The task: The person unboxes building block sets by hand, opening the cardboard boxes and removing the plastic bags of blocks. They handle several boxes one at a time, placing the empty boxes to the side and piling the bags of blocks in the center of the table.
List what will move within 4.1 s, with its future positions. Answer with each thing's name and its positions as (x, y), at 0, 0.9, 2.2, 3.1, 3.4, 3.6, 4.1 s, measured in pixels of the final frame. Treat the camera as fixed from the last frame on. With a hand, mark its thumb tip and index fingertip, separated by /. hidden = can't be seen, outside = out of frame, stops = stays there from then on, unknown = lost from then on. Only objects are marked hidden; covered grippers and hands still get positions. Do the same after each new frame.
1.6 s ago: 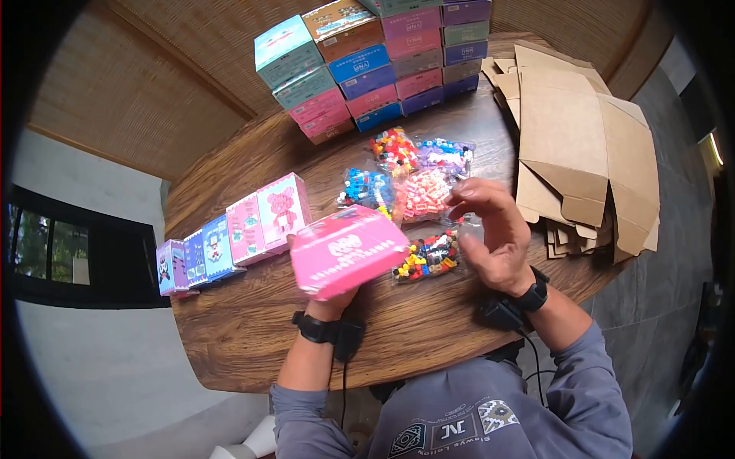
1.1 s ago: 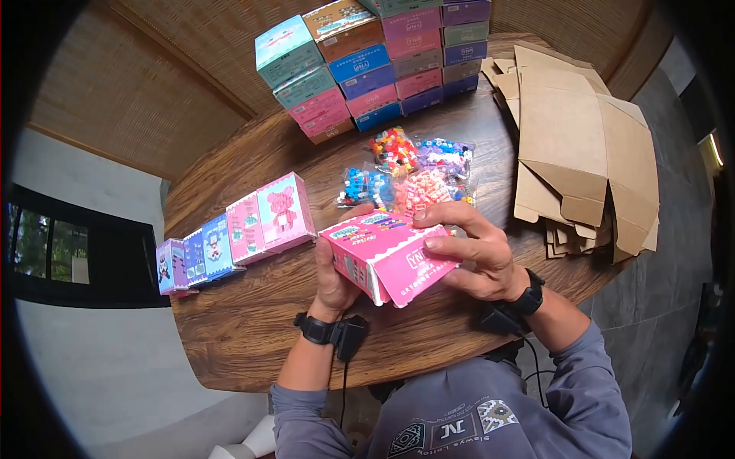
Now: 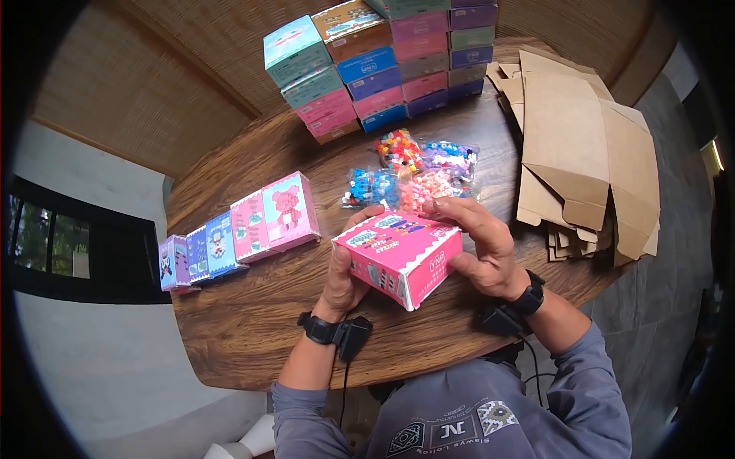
hot pink box: (396, 257) (374, 257) (193, 252) (187, 256) stops
light teal box: (295, 49) (295, 49) (295, 49) (295, 49) (297, 43) (292, 47) (268, 70)
left hand: (337, 249)/(379, 208) (379, 286)/(363, 241) (201, 267)/(183, 258) (279, 106)/(249, 83) (296, 42)/(272, 46) (283, 43)/(263, 50) (240, 78)/(254, 75)
right hand: (441, 263)/(435, 212) (433, 275)/(424, 245) (439, 250)/(425, 241) (438, 257)/(426, 246) (445, 256)/(436, 244) (449, 260)/(440, 248) outside

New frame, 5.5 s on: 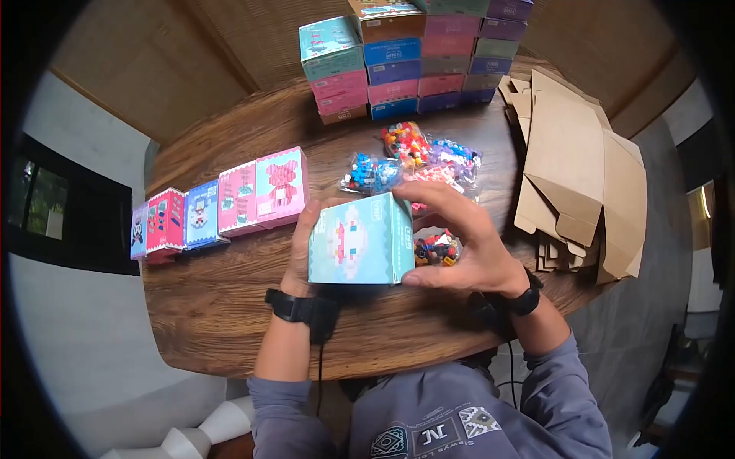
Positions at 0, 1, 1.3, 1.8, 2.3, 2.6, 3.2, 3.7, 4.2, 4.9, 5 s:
light teal box: (359, 240) (374, 241) (388, 248) (394, 240) (392, 233) (368, 222) (346, 282) (359, 277) (389, 236) (396, 239) (396, 237)
bag of pink blocks: hidden hidden hidden (442, 216) (448, 220) (469, 183) (441, 194) (435, 239) stops
left hand: (307, 197)/(356, 202) (308, 205)/(339, 209) (339, 230)/(356, 215) (340, 234)/(350, 214) (332, 233)/(346, 208) (300, 221)/(320, 198) (276, 242)/(308, 218) (273, 247)/(317, 215) (322, 229)/(342, 206) (346, 234)/(355, 213) (346, 234)/(355, 213)
right hand: (406, 282)/(400, 192) (431, 243)/(429, 226) (423, 249)/(420, 226) (437, 230)/(437, 217) (453, 222)/(451, 210) (492, 183)/(488, 177) (463, 185)/(456, 186) (455, 196)/(454, 184) (457, 228)/(427, 183) (441, 235)/(423, 174) (446, 229)/(428, 170)

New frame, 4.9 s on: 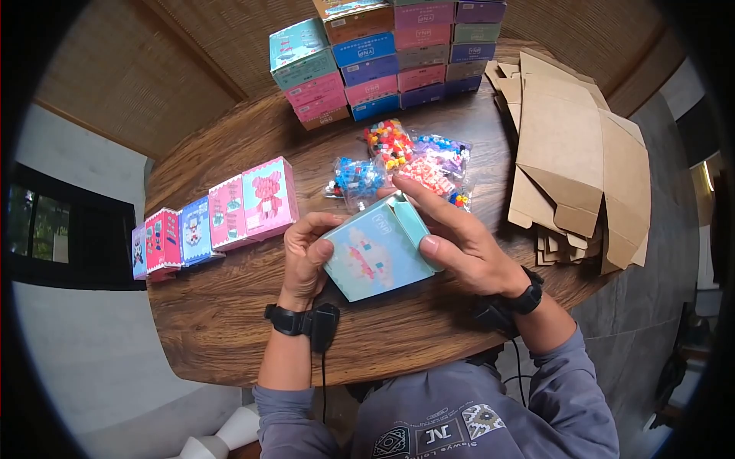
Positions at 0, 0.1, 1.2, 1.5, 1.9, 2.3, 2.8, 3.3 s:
light teal box: (377, 248) (377, 247) (371, 233) (371, 231) (371, 225) (356, 220) (199, 221) (197, 224)
left hand: (327, 246)/(338, 222) (327, 246)/(338, 222) (317, 241)/(327, 214) (318, 243)/(327, 214) (323, 244)/(331, 210) (312, 232)/(310, 209) (178, 237)/(172, 230) (218, 241)/(184, 228)
right hand: (421, 243)/(399, 179) (425, 236)/(404, 174) (421, 259)/(395, 209) (418, 259)/(399, 199) (434, 217)/(412, 188) (431, 214)/(413, 188) stops

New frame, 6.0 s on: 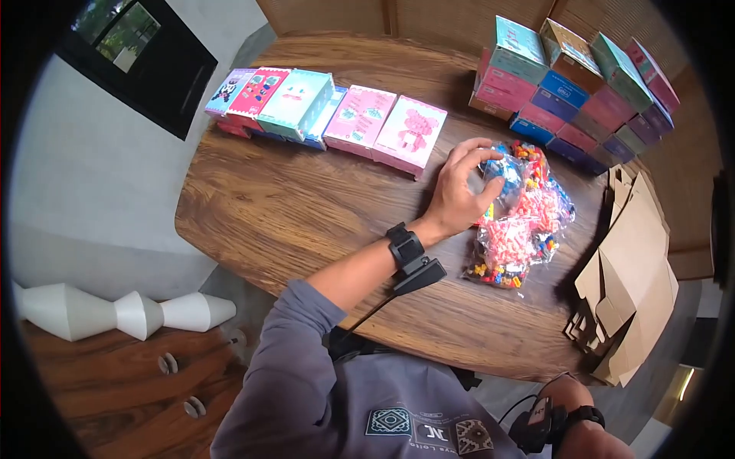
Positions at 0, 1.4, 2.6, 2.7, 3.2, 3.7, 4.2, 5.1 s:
pink box with duck picture: (651, 71) (651, 71) (648, 90) (604, 141) (512, 182) (504, 192) (507, 194) (498, 194)
bag of blue blocks: (501, 174) (529, 197) stops
left hand: (497, 184)/(495, 156) (504, 174)/(506, 160) (500, 166)/(504, 152) (494, 161)/(502, 143) (480, 145)/(497, 139) (464, 140)/(494, 151) (468, 143)/(494, 158) (487, 157)/(506, 165)

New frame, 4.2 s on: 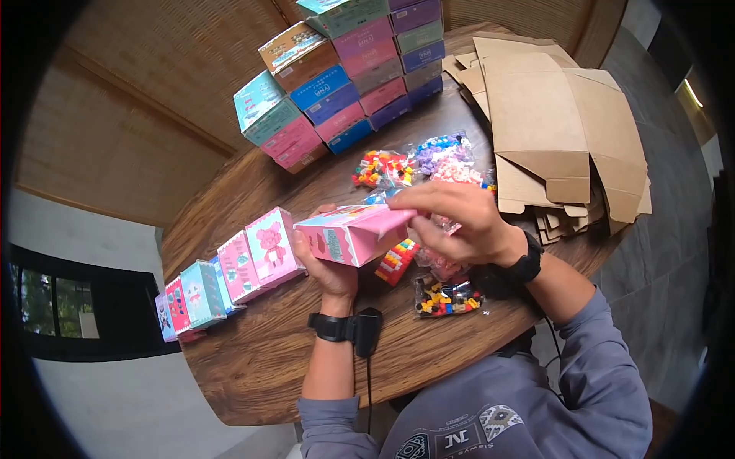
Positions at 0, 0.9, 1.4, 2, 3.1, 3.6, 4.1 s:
pink box with duck picture: (350, 233) (352, 233) (336, 234) (335, 244) (352, 236) (355, 236) (362, 239)
bag of mostly white blocks: hidden hidden (386, 223) (441, 197) (445, 165) stops
left hand: (288, 234)/(328, 207) (301, 235)/(336, 206) (285, 235)/(323, 208) (282, 240)/(322, 207) (290, 235)/(340, 209) (291, 233)/(345, 208) (288, 240)/(334, 201)
right hand: (415, 226)/(398, 201) (404, 243)/(398, 225) (419, 220)/(411, 204) (450, 158)/(445, 168) (397, 250)/(364, 228) (397, 249)/(356, 232) (416, 217)/(393, 177)

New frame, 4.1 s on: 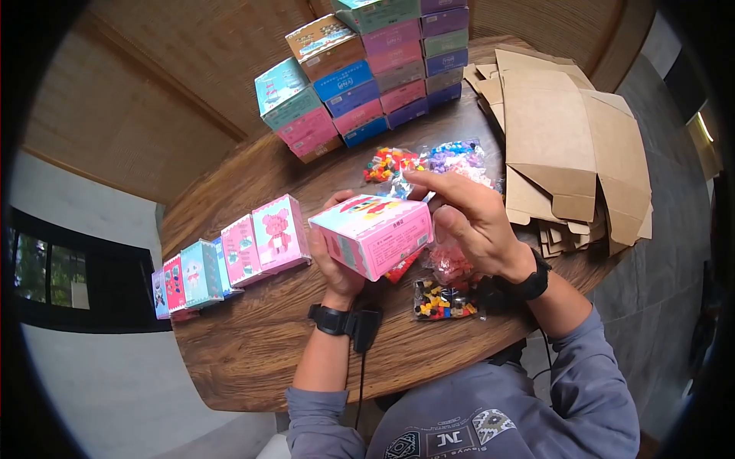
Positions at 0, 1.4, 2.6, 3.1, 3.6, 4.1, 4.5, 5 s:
pink box with duck picture: (370, 234) (215, 248) (222, 252) stops
left hand: (298, 228)/(347, 194) (205, 268)/(192, 254) (242, 271)/(221, 259) (336, 217)/(342, 210) (183, 302)/(195, 292) (140, 321)/(150, 318) (152, 303)/(164, 294) (151, 304)/(163, 297)
right hand: (429, 217)/(411, 176) (415, 238)/(398, 215) (412, 240)/(397, 226) (413, 239)/(399, 225) (411, 239)/(395, 228) (402, 238)/(389, 227) stops

